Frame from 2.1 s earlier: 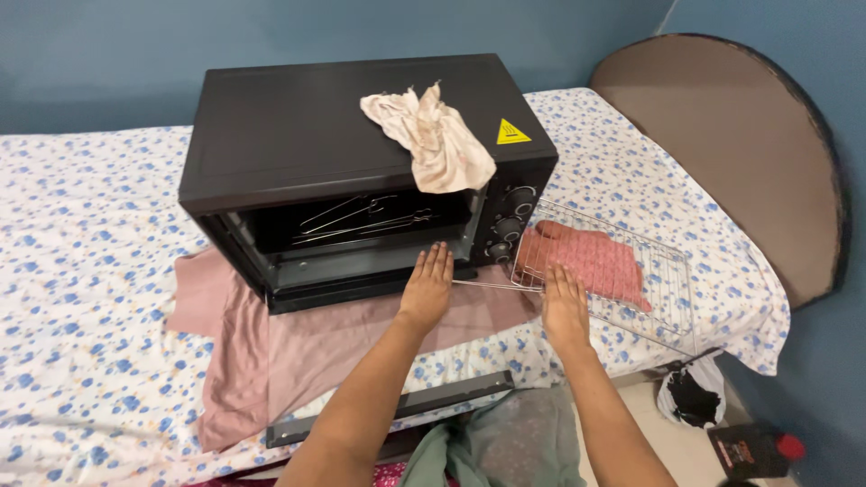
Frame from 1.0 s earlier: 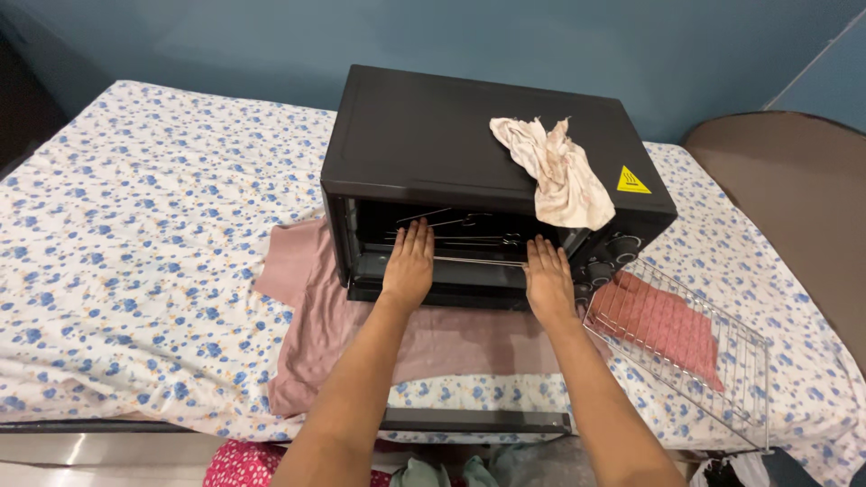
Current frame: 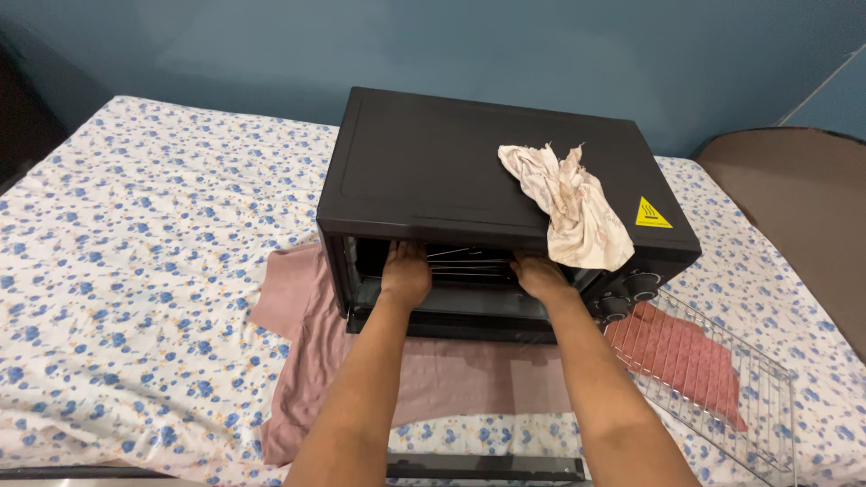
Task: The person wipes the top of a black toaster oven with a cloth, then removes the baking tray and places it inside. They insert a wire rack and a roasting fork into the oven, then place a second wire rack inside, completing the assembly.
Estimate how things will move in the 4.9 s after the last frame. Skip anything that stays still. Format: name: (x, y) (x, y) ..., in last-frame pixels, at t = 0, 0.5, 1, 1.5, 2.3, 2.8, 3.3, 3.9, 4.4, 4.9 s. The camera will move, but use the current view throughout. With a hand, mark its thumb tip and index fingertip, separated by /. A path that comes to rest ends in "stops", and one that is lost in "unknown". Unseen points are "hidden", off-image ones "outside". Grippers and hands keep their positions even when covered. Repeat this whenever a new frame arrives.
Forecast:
wire oven rack: (704, 379) (704, 379) (704, 379) (704, 379) (704, 379) (704, 379) (704, 379) (700, 355) stops
left hand: (424, 263)/(417, 238) (432, 264)/(424, 240) (454, 284)/(449, 254) (483, 311)/(477, 278) (553, 354)/(553, 320) (594, 370)/(599, 336) (613, 364)/(613, 334) (634, 364)/(621, 333) (643, 360)/(621, 329) (640, 359)/(620, 333)
right hand: (513, 263)/(516, 252) (525, 266)/(521, 254) (527, 287)/(532, 260) (540, 323)/(547, 295) (600, 377)/(611, 351) (657, 403)/(671, 383) (694, 407)/(710, 390) (704, 391)/(719, 388) stops

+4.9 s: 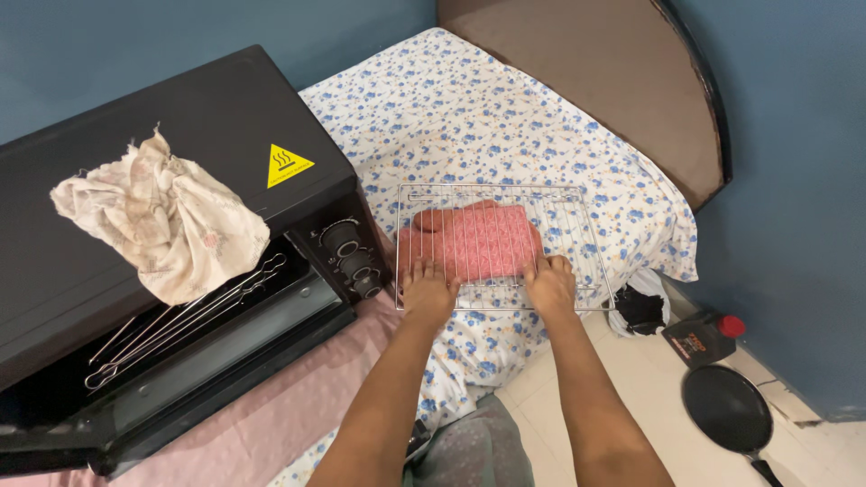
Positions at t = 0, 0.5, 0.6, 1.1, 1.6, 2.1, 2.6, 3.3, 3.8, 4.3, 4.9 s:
wire oven rack: (499, 245) (500, 254) (500, 255) (493, 261) (494, 261) (494, 269) (504, 279) (505, 289) (506, 304) (517, 324) (510, 391)
left hand: (458, 278)/(435, 262) (461, 285)/(438, 267) (460, 287)/(437, 270) (451, 291)/(439, 274) (456, 302)/(433, 278) (458, 303)/(432, 277) (472, 347)/(441, 284) (459, 369)/(437, 302) (457, 392)/(429, 309) (463, 412)/(430, 325) outside/(417, 386)
right hand: (525, 264)/(537, 258) (521, 276)/(544, 263) (517, 281)/(543, 264) (512, 328)/(541, 279) (520, 309)/(539, 301) (522, 313)/(540, 301) (539, 322)/(553, 313) (542, 333)/(560, 328) (548, 354)/(565, 345) (560, 371)/(578, 359) (572, 438)/(590, 426)

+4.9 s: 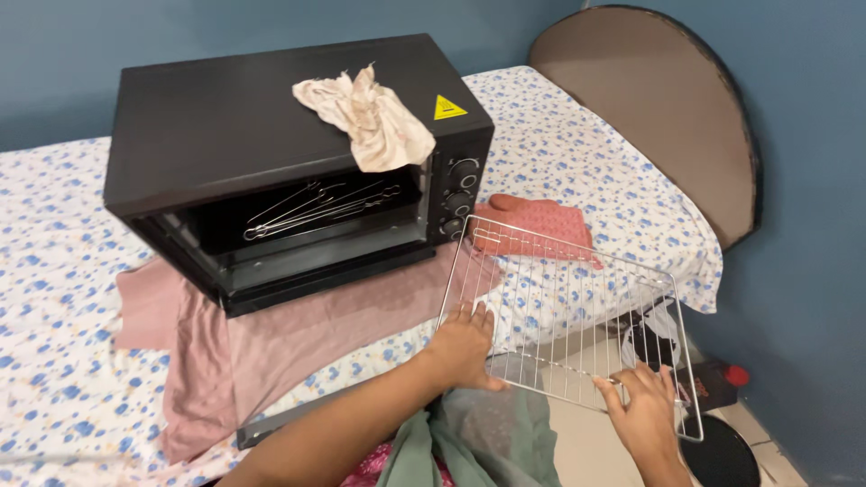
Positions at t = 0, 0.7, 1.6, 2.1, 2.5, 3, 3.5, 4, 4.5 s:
wire oven rack: (568, 318) (483, 335) (364, 320) (344, 296) (337, 280) (333, 262) (334, 246) (335, 238) (339, 233)
left hand: (503, 391)/(485, 311) (433, 440)/(398, 351) (349, 437)/(289, 363) (327, 412)/(268, 341) (327, 392)/(264, 324) (321, 367)/(263, 304) (313, 332)/(261, 273) (306, 305)/(255, 249) (304, 279)/(262, 235)
right hand: (599, 383)/(614, 380) (532, 398)/(545, 389) (441, 358)/(453, 346) (417, 337)/(432, 327) (409, 319)/(426, 308) (401, 298)/(419, 287) (393, 270)/(411, 261) (380, 246)/(399, 240) (371, 230)/(392, 227)

